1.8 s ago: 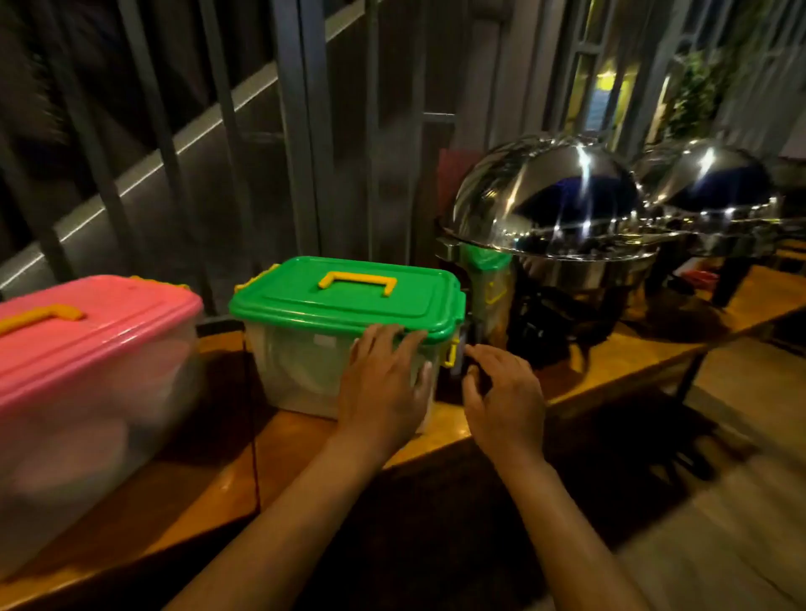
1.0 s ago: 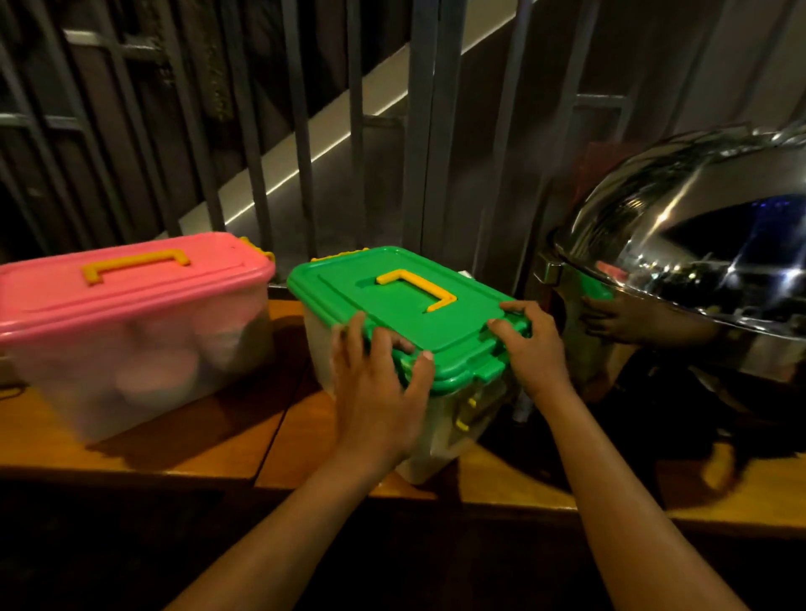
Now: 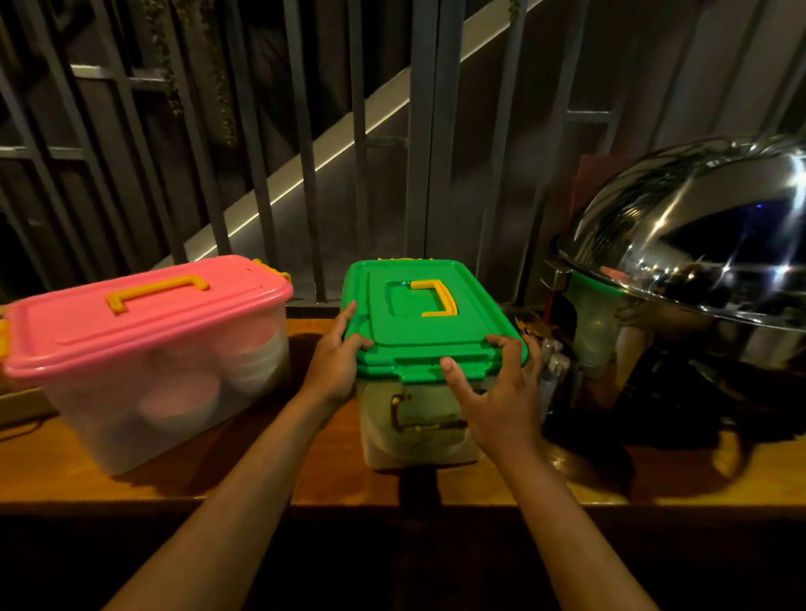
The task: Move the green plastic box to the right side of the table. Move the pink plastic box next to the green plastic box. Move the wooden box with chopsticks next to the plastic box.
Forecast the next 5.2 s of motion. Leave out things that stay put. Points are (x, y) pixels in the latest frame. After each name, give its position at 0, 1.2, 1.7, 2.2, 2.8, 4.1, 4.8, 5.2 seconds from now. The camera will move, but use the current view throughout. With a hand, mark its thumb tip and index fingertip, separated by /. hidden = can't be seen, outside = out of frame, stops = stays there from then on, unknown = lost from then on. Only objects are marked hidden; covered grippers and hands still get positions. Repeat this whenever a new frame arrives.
plastic box with green lid: (422, 353) (379, 323) stops
plastic box with pink lid: (161, 353) (161, 353) (185, 335) (182, 332) (220, 353) (266, 343) (254, 352) (254, 352)
left hand: (364, 346)/(354, 304) (76, 353)/(86, 333) outside (40, 309)/(54, 295) (109, 327)/(119, 317) (130, 378)/(125, 336) outside outside
right hand: (449, 362)/(488, 336) (179, 373)/(199, 340) outside/(33, 339) (17, 364)/(44, 334) (170, 349)/(201, 328) (213, 348)/(236, 330) outside outside

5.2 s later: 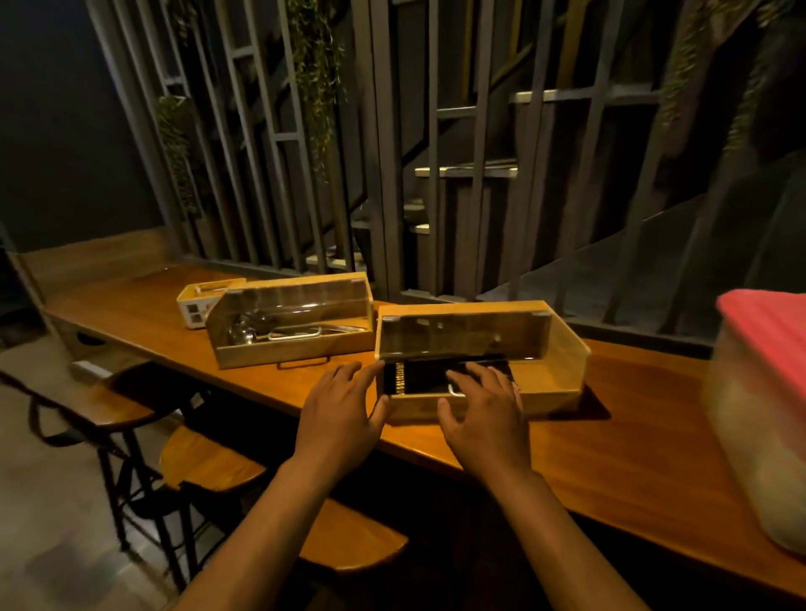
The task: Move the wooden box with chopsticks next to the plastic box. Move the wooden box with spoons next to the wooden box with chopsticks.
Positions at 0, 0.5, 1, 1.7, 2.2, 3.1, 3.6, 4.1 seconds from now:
wooden box with chopsticks: (479, 359) (479, 359) (451, 350) (543, 379) (601, 392) (605, 396) (683, 416) (683, 416)
left hand: (388, 394)/(380, 356) (352, 345)/(353, 316) (401, 326)/(394, 318) (506, 355)/(493, 347) (579, 368)/(554, 360) (549, 368)/(537, 353) (287, 355)/(288, 336) (172, 343)/(170, 324)
right hand: (443, 397)/(449, 366) (359, 355)/(384, 326) (435, 374)/(451, 347) (545, 405)/(571, 378) (642, 426)/(664, 396) (634, 405)/(649, 388) (347, 359)/(359, 333) (211, 334)/(226, 314)

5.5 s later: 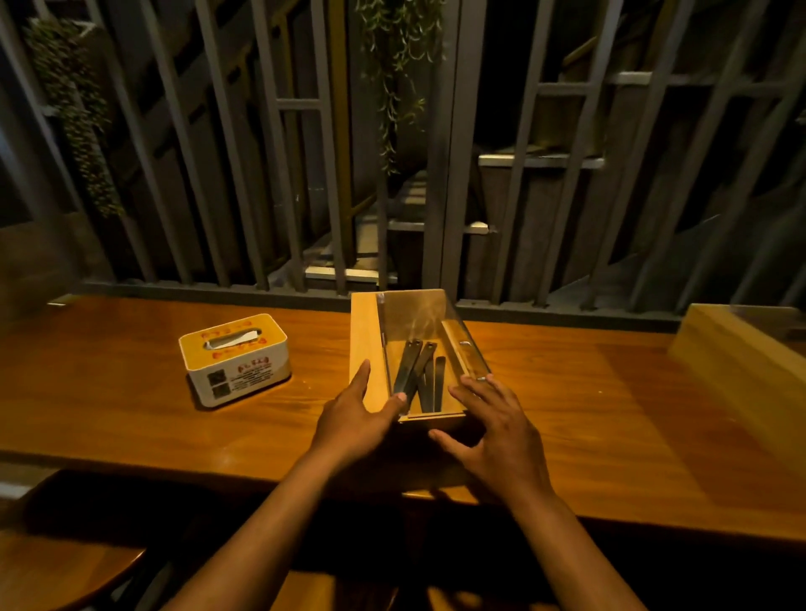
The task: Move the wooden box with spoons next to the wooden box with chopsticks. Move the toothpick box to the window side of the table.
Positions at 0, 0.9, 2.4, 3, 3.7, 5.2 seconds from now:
wooden box with spoons: (409, 372) (592, 385) (687, 390) stops
small white toothpick box with yellow top: (236, 360) (236, 360) (236, 360) (236, 360) (239, 352) (521, 395)
left hand: (404, 386)/(367, 352) (653, 406)/(588, 367) (665, 426)/(628, 376) (281, 500)/(250, 445) (220, 374)/(191, 347) (521, 398)/(491, 367)
right hand: (436, 431)/(451, 380) (709, 453)/(709, 398) (720, 421)/(710, 385) (351, 465)/(356, 423) (263, 374)/(274, 339) (562, 424)/(571, 378)

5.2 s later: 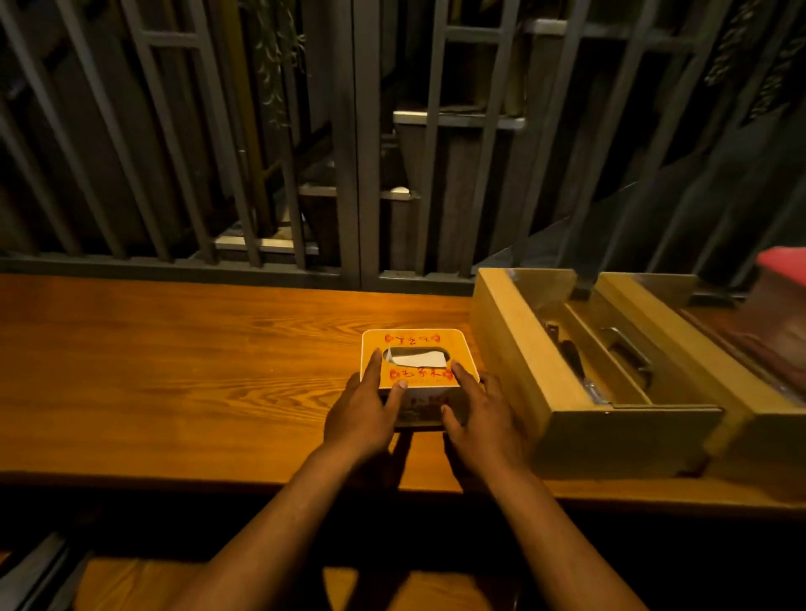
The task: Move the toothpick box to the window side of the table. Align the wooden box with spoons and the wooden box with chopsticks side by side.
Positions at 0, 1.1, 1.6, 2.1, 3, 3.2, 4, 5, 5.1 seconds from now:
wooden box with chopsticks: (712, 372) (712, 372) (712, 372) (712, 372) (712, 372) (712, 372) (712, 372) (667, 340) (662, 337)
wooden box with spoons: (579, 372) (579, 372) (579, 372) (579, 372) (568, 343) (559, 328) (552, 334) stops
small white toothpick box with yellow top: (417, 373) (419, 290) stops
left hand: (403, 378)/(378, 346) (398, 312)/(398, 272) (407, 312)/(403, 264) (529, 339)/(514, 307) (602, 388)/(569, 338) (585, 370)/(554, 323) (616, 364)/(600, 327) (779, 403)/(760, 356) (761, 392)/(743, 349)
right hand: (443, 403)/(456, 355) (448, 321)/(445, 275) (446, 313)/(444, 262) (562, 338)/(552, 321) (627, 394)/(625, 331) (609, 376)/(609, 317) (654, 354)/(652, 302) outside/(803, 348) (797, 399)/(787, 340)

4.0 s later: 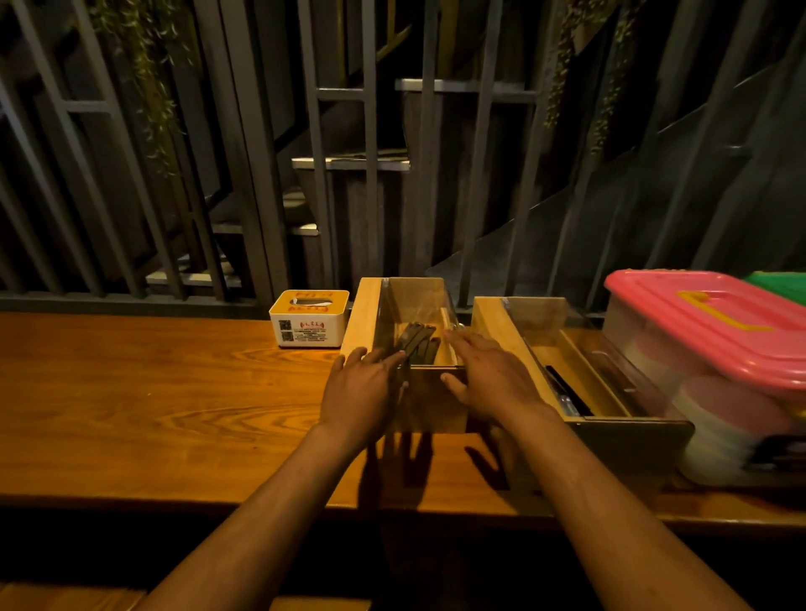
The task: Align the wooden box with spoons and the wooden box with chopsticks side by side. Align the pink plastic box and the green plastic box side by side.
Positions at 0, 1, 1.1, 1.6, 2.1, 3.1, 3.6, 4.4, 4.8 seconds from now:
plastic box with pink lid: (715, 368) (715, 368) (715, 368) (715, 368) (715, 368) (665, 356) (662, 350) (671, 321) (687, 329)
wooden box with chopsticks: (573, 384) (532, 362) (529, 359) (529, 342) (534, 341) (552, 357) stops
left hand: (411, 381)/(407, 348) (570, 417)/(555, 373) (561, 408)/(547, 366) (547, 383)/(534, 348) (541, 384)/(533, 346) outside outside/(766, 336) (753, 330)/(715, 304) (796, 354)/(768, 316)
right hand: (445, 371)/(449, 323) (615, 423)/(601, 365) (606, 414)/(593, 358) (588, 392)/(578, 339) (592, 399)/(575, 339) outside outside/(797, 319) (757, 348)/(749, 292) outside/(805, 300)

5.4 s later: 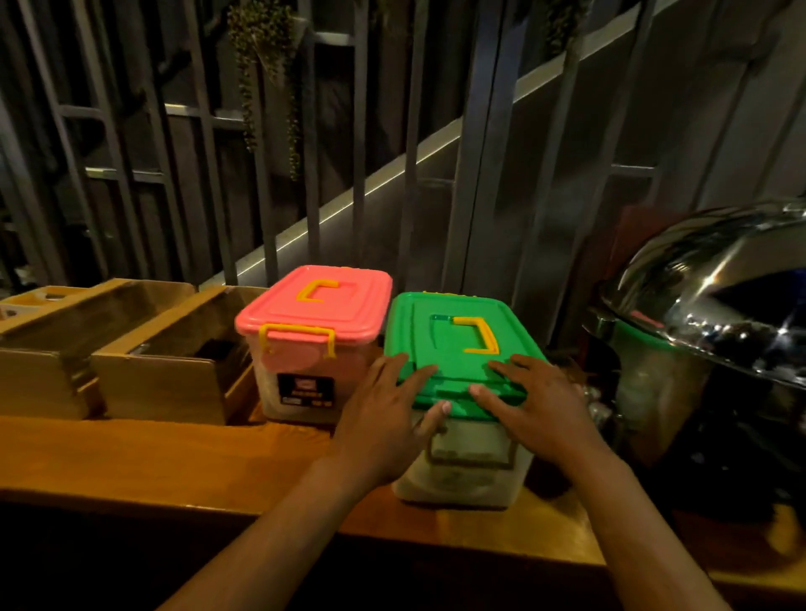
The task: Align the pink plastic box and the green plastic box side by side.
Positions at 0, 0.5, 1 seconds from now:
plastic box with green lid: (460, 384) (445, 381) (444, 359)
left hand: (444, 399)/(430, 364) (472, 402)/(436, 359) (463, 358)/(429, 331)
right hand: (476, 390)/(490, 363) (493, 400)/(495, 357) (477, 361)/(483, 330)

